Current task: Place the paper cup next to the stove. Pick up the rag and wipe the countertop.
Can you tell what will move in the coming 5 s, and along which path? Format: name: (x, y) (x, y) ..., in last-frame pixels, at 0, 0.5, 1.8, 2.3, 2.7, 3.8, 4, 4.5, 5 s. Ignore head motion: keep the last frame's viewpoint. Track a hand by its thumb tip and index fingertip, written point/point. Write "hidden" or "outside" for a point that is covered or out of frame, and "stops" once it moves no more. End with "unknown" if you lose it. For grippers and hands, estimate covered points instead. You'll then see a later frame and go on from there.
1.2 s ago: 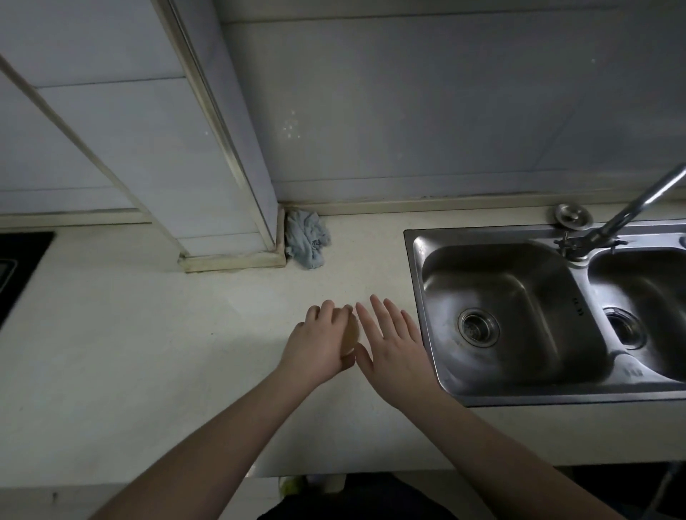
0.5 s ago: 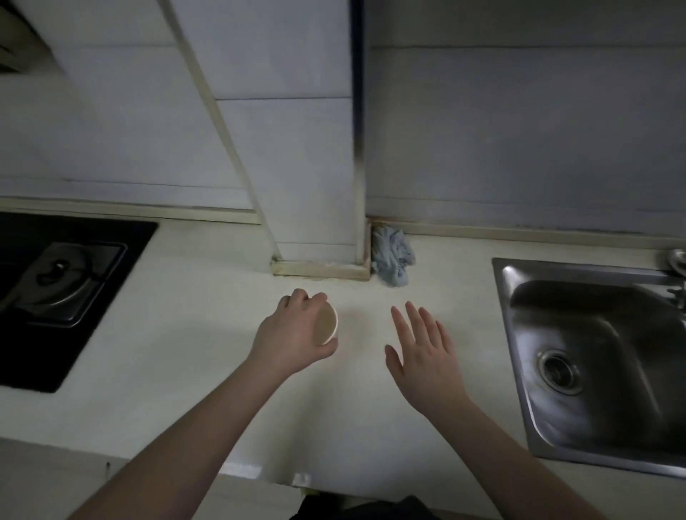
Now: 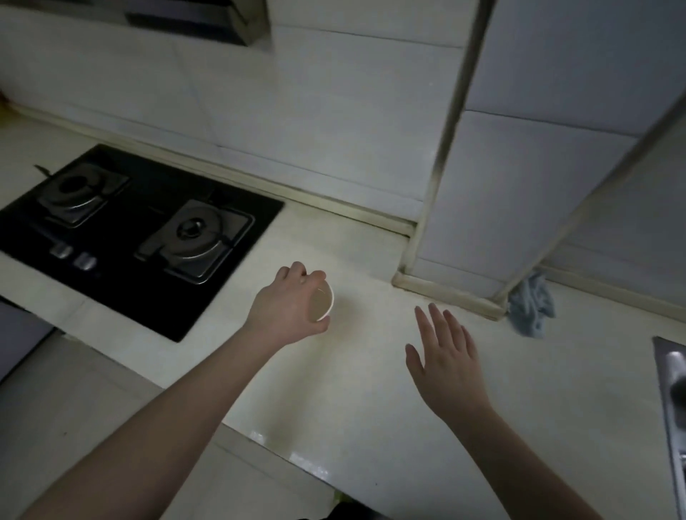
white paper cup with red logo: (317, 301) (284, 319) (248, 289) (243, 291) stops
left hand: (330, 317)/(323, 275) (298, 330)/(287, 287) (235, 301)/(245, 264) (253, 291)/(260, 252) (314, 327)/(340, 284) outside/(630, 490) (618, 518)/(642, 455) (611, 427)/(597, 369) (614, 420)/(584, 367)
right hand: (410, 344)/(423, 312) (369, 335)/(375, 299) (241, 291)/(264, 259) (261, 304)/(285, 273) (345, 353)/(378, 324) outside outside (679, 477)/outside (660, 422)/(682, 379)

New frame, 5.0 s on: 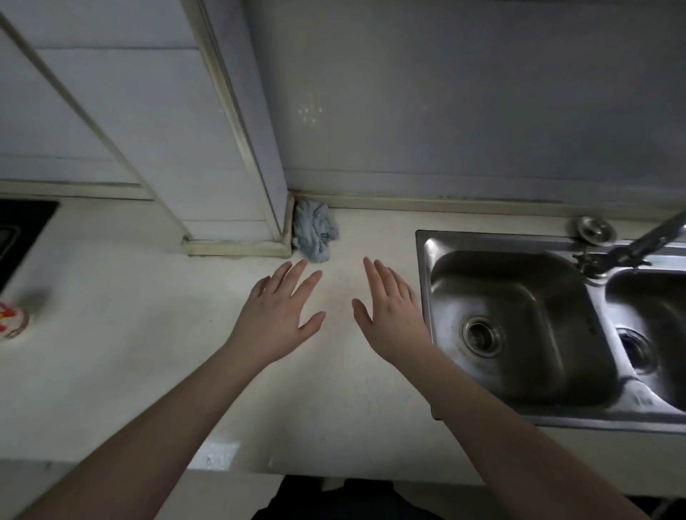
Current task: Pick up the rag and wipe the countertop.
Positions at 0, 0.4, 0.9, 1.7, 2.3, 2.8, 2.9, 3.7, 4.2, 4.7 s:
blue-gray rag: (314, 229) (314, 229) (308, 226) (333, 338) (401, 295) (313, 293) (287, 307) (286, 439) (413, 384) (375, 311)
left hand: (322, 311)/(313, 275) (290, 288)/(279, 250) (262, 294)/(251, 260) (326, 329)/(322, 289) (338, 331)/(330, 290) (289, 331)/(276, 291) (277, 338)/(264, 298) (296, 383)/(293, 338) (414, 370)/(416, 325) (373, 336)/(366, 300)
right hand: (355, 299)/(369, 259) (322, 262)/(329, 229) (300, 232)/(303, 208) (329, 373)/(326, 338) (402, 316)/(406, 291) (305, 311)/(302, 288) (275, 331)/(273, 304) (303, 468)/(290, 429) (412, 408)/(415, 377) (375, 336)/(372, 307)

